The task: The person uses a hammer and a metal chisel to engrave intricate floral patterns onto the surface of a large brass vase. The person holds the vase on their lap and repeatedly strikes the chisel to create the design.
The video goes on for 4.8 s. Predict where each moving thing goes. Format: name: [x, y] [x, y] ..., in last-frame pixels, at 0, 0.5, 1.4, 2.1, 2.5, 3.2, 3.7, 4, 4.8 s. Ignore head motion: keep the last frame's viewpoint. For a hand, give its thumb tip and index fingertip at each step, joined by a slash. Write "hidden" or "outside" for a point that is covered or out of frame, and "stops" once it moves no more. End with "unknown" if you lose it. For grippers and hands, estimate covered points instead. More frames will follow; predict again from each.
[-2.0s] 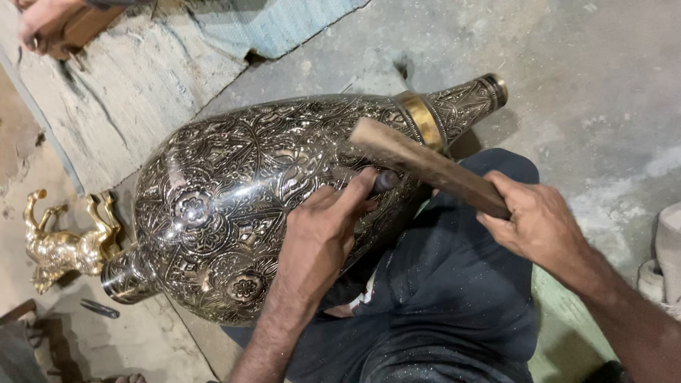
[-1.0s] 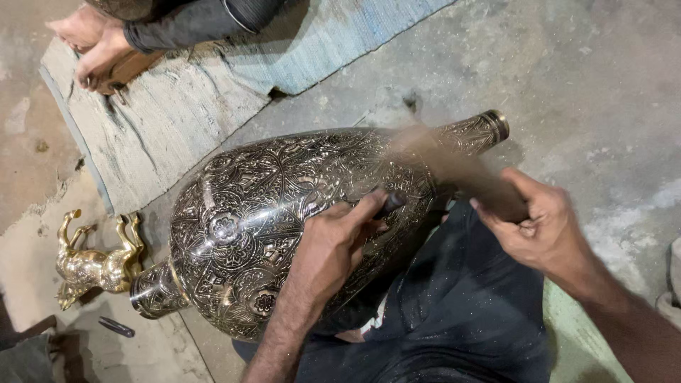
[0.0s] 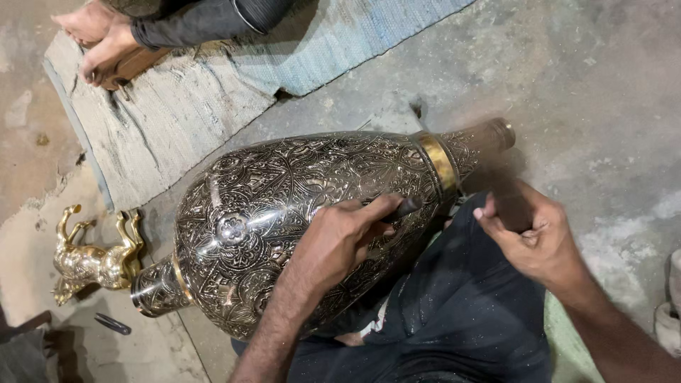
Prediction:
large engraved brass vase: [303, 227] [303, 227] [303, 227] [303, 227] [303, 227] [303, 227] [306, 239] [304, 245] [301, 250]
wooden mallet stick: [498, 181] [452, 195] [457, 200] [530, 214] [488, 222] [411, 359] stops
dark metal chisel: [399, 210] [405, 209] [409, 213] [414, 213] [412, 217] [86, 339] [124, 302] [129, 305] [129, 306]
left hand: [388, 225]/[397, 204] [388, 233]/[403, 200] [370, 218]/[402, 204] [376, 214]/[407, 205] [380, 214]/[409, 202] [102, 314]/[97, 322] [101, 306]/[129, 280] [126, 295]/[146, 283] [105, 313]/[126, 298]
right hand: [488, 216]/[491, 211] [487, 223]/[488, 212] [486, 235]/[490, 228] [503, 241]/[507, 235] [518, 255]/[525, 232] [517, 276]/[520, 273] [521, 108]/[492, 115] [514, 116]/[500, 109] [537, 114]/[517, 120]

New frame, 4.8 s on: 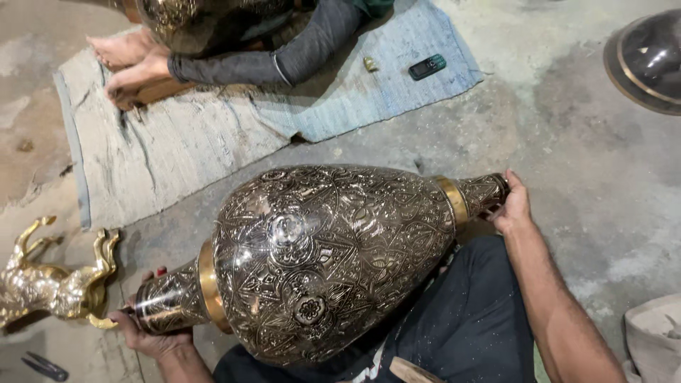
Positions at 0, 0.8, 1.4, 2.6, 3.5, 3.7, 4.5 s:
large engraved brass vase: [323, 257] [322, 234] stops
wooden mallet stick: [414, 372] [430, 376] [492, 267] [457, 184] [447, 201] [442, 206] [473, 198]
dark metal chisel: [136, 302] [224, 250] [418, 207] [380, 222] hidden hidden [406, 201]
left hand: [109, 307]/[135, 294] [248, 269]/[232, 243] [410, 220]/[418, 197] [382, 228]/[381, 207] [373, 234]/[380, 220] [375, 232]/[382, 219] [408, 210]/[410, 187]
right hand: [508, 170]/[493, 175] [485, 382]/[478, 377] [494, 312]/[491, 300] [494, 228]/[486, 210] [502, 190]/[496, 191] [504, 202]/[492, 196] [483, 245]/[491, 230]

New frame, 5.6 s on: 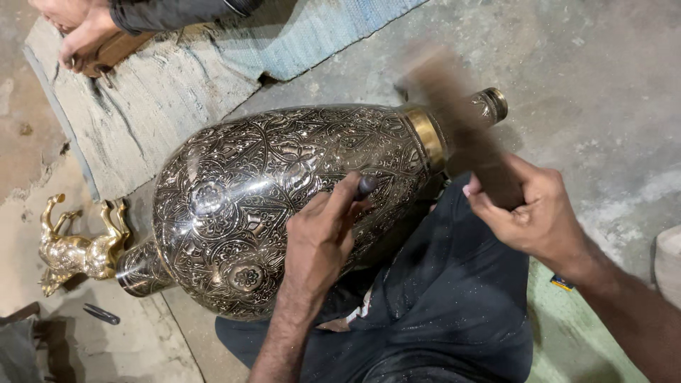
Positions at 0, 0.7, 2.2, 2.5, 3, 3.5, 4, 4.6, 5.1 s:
wooden mallet stick: [466, 128] [425, 163] [434, 170] [433, 178] [509, 168] [444, 181] [513, 180] [535, 174] [484, 198]
dark metal chisel: [362, 189] [369, 185] [383, 187] [386, 191] [392, 194] [398, 197] [401, 200] [403, 205] [406, 211]
left hand: [353, 204]/[359, 176] [354, 204]/[365, 179] [370, 206]/[379, 182] [372, 207]/[383, 182] [376, 205]/[388, 187] [370, 197]/[397, 186] [378, 206]/[400, 191] [385, 213]/[404, 195] [385, 212]/[408, 197]
right hand: [474, 196]/[477, 185] [484, 184]/[483, 177] [474, 191]/[475, 179] [474, 210]/[471, 198] [478, 198]/[488, 197] [489, 211]/[486, 196] [475, 215]/[483, 211] [473, 223]/[483, 218] [475, 225]/[483, 219]

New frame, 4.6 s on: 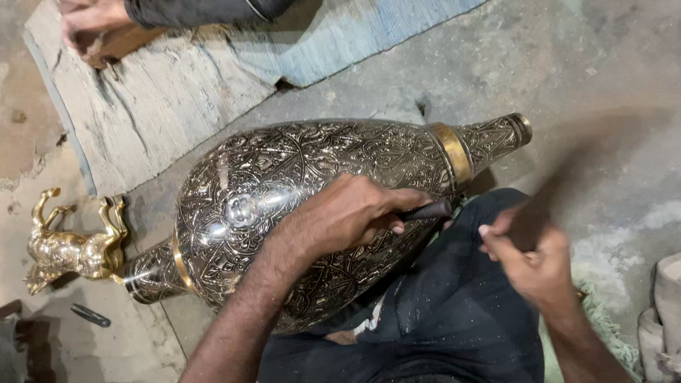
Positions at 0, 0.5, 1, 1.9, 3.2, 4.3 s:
wooden mallet stick: [553, 186] [500, 207] [514, 202] [455, 186] [475, 165] [442, 187]
dark metal chisel: [424, 212] [426, 217] [398, 195] [382, 196] [389, 196] [387, 202]
left hand: [405, 218]/[424, 202] [405, 217]/[428, 204] [393, 205]/[419, 188] [369, 216]/[381, 185] [364, 215]/[381, 187] [375, 210]/[391, 196]
right hand: [488, 231]/[499, 227] [490, 233]/[498, 228] [498, 243]/[506, 236] [498, 231]/[507, 210] [493, 201]/[488, 186] [506, 210]/[500, 195]

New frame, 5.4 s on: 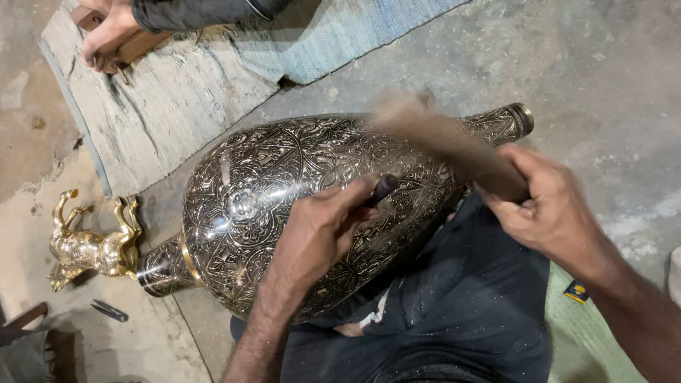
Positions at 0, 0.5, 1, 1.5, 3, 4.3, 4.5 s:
wooden mallet stick: [452, 147] [437, 164] [494, 148] [451, 172] [542, 208] [394, 157] [402, 130]
dark metal chisel: [380, 190] [382, 191] [387, 190] [393, 193] [325, 189] [341, 198] [343, 196]
left hand: [362, 205]/[373, 189] [368, 199]/[381, 185] [379, 211]/[384, 185] [383, 211]/[388, 188] [332, 205]/[327, 172] [335, 215]/[342, 193] [337, 217]/[341, 188]
right hand: [494, 188]/[495, 171] [508, 187]/[499, 166] [486, 194]/[489, 181] [497, 198]/[498, 178] [498, 248]/[503, 239] [487, 180]/[480, 163] [488, 179]/[478, 163]

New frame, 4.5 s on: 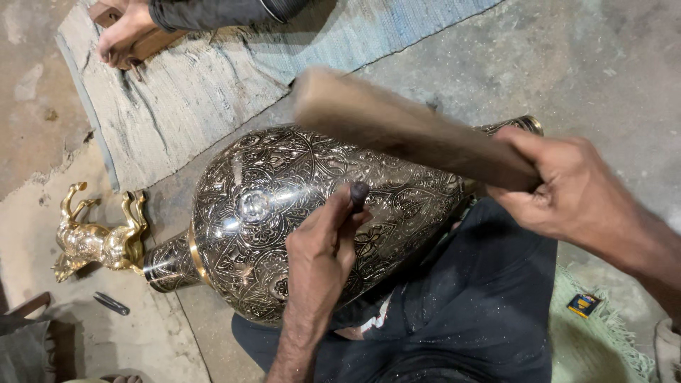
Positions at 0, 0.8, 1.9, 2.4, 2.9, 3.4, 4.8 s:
wooden mallet stick: [417, 133] [417, 160] [526, 119] [416, 181] [482, 165] [508, 181] [501, 217]
dark metal chisel: [355, 197] [366, 196] [379, 197] [376, 200] [388, 201] [392, 202] [388, 220]
left hand: [348, 217]/[354, 188] [356, 215]/[363, 189] [361, 214]/[374, 195] [365, 212]/[377, 197] [376, 219]/[385, 193] [380, 215]/[388, 198] [368, 222]/[394, 209]
right hand: [501, 185]/[491, 169] [489, 196]/[479, 173] [486, 181]/[496, 173] [491, 211]/[490, 193] [486, 202]/[487, 187] [486, 216]/[490, 209] [555, 256]/[552, 232]

